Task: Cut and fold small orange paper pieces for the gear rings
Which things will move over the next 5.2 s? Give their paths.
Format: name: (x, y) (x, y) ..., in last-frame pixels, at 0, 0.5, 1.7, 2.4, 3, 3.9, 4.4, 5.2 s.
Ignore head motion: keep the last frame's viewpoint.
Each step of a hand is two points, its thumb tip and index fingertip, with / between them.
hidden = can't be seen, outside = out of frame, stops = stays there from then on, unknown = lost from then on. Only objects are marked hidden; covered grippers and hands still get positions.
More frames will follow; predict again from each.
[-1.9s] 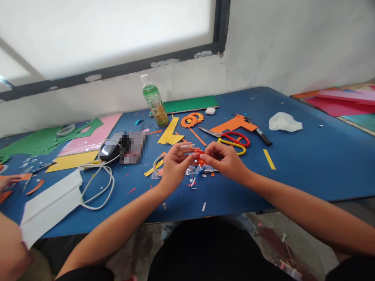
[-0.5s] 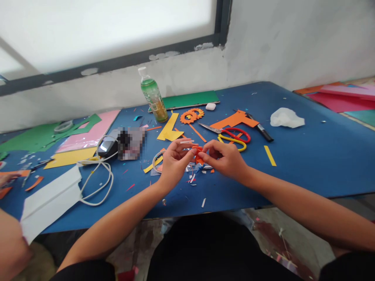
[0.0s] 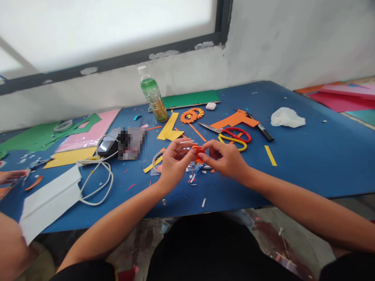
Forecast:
left hand: (197, 149)/(191, 141) (194, 149)/(188, 139) (198, 156)/(194, 144) (200, 155)/(194, 140) (202, 156)/(197, 141) (200, 151)/(194, 140) (193, 148)/(189, 136) (195, 153)/(189, 138)
right hand: (200, 155)/(201, 152) (199, 153)/(195, 147) (201, 153)/(199, 149) (203, 152)/(200, 149) (202, 156)/(199, 152) (204, 150)/(202, 147) (216, 139)/(215, 133) (205, 151)/(204, 148)

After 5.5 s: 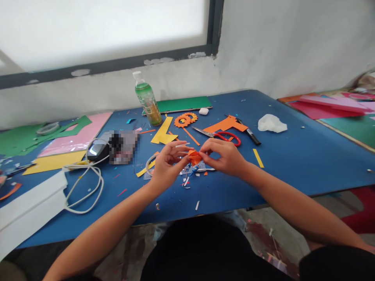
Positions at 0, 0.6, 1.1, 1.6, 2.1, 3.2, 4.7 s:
red and yellow scissors: (217, 137) (217, 137) (217, 137) (217, 137) (217, 137) (210, 131) (199, 147)
small folded orange paper piece: (195, 157) (201, 170) (201, 169) (193, 159) (191, 160) stops
small strip of white tape: (181, 145) (194, 147) (195, 147) hidden hidden (178, 143) (165, 143)
left hand: (191, 158)/(185, 144) (200, 169)/(198, 149) (200, 169)/(198, 147) (192, 155)/(188, 144) (190, 154)/(189, 154) (181, 146)/(182, 147) (174, 143)/(174, 144)
right hand: (202, 154)/(201, 157) (200, 149)/(200, 147) (201, 152)/(202, 154) (195, 159)/(199, 159) (194, 159)/(193, 158) (209, 142)/(217, 132) (196, 161)/(208, 151)

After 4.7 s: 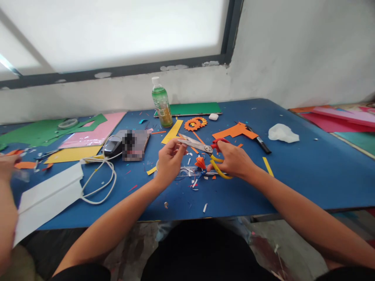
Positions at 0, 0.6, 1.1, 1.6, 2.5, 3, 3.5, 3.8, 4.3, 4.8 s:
small strip of white tape: (179, 143) (182, 142) (182, 140) (182, 140) (182, 139) (177, 133) (177, 132) (176, 131) (176, 131) (164, 121)
left hand: (188, 143)/(187, 144) (187, 143)/(188, 144) (187, 143)/(188, 144) (187, 142)/(187, 145) (187, 143)/(186, 147) (181, 140)/(177, 126) (184, 145)/(188, 132) (183, 145)/(187, 134) (183, 145)/(182, 127) (169, 130)/(168, 120)
right hand: (206, 163)/(218, 155) (207, 158)/(219, 152) (207, 156)/(219, 151) (208, 154)/(220, 151) (210, 152)/(221, 146) (211, 152)/(223, 145) (210, 155)/(220, 146) (210, 155)/(220, 146) (211, 152)/(220, 143) (210, 151)/(221, 140)

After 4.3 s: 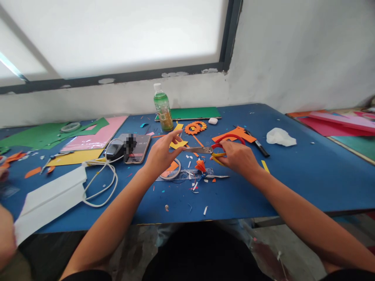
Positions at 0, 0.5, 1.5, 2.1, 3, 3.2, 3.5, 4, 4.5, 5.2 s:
red and yellow scissors: (210, 150) (211, 149) (212, 148) (210, 150) (210, 151) (210, 151) (209, 152) (208, 154) (216, 147) (224, 149)
small strip of white tape: (178, 134) (166, 126) (184, 141) (186, 143) (187, 143) (186, 144) (185, 146) (184, 144) (187, 145) hidden
left hand: (184, 148)/(183, 131) (171, 134)/(170, 124) (185, 147)/(185, 134) (181, 146)/(188, 138) (180, 147)/(190, 138) (180, 146)/(188, 138) (181, 147)/(187, 140) (181, 148)/(186, 142) (188, 149)/(185, 132) (203, 170)/(197, 142)
right hand: (211, 155)/(220, 146) (210, 154)/(221, 144) (209, 155)/(222, 143) (209, 156)/(221, 145) (210, 157)/(220, 145) (209, 156)/(220, 145) (210, 157)/(220, 146) (212, 157)/(219, 147) (221, 155)/(226, 144) (206, 169)/(202, 172)

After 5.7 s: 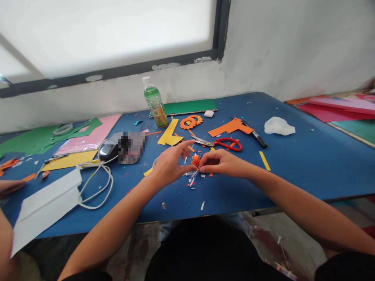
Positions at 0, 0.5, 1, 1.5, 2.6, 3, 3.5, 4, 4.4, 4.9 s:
small folded orange paper piece: (196, 161) (197, 160) (196, 161) (197, 162) (200, 158) stops
left hand: (196, 168)/(194, 142) (193, 156)/(191, 142) (195, 157)/(194, 147) (196, 159)/(196, 149) (196, 162)/(195, 148) (199, 161)/(195, 145) (200, 159)/(193, 142) (200, 159)/(194, 144) (199, 160)/(195, 144) (198, 160)/(196, 146)
right hand: (199, 171)/(199, 171) (202, 157)/(200, 155) (201, 158)/(201, 154) (200, 159)/(202, 160) (202, 154)/(200, 145) (203, 151)/(204, 141) (205, 145)/(207, 143) (201, 151)/(202, 154) stops

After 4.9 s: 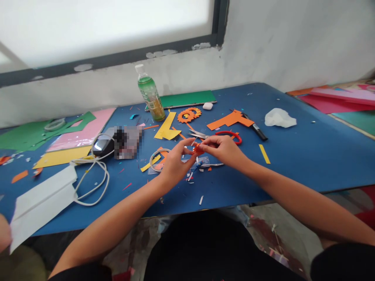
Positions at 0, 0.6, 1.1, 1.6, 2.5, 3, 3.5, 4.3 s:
small folded orange paper piece: (198, 149) (200, 153) (200, 153) (201, 153) (198, 150) (194, 144) (186, 139) (174, 135)
left hand: (195, 155)/(194, 140) (198, 159)/(204, 147) (198, 162)/(209, 154) (195, 158)/(202, 150) (196, 156)/(196, 144) (193, 149)/(188, 137) (186, 141)/(183, 135) (176, 140)/(169, 123)
right hand: (198, 145)/(199, 149) (200, 148)/(201, 153) (202, 155)/(204, 158) (200, 154)/(202, 157) (203, 151)/(204, 156) (217, 148)/(221, 140) (216, 139)/(222, 132) (215, 139)/(225, 130)

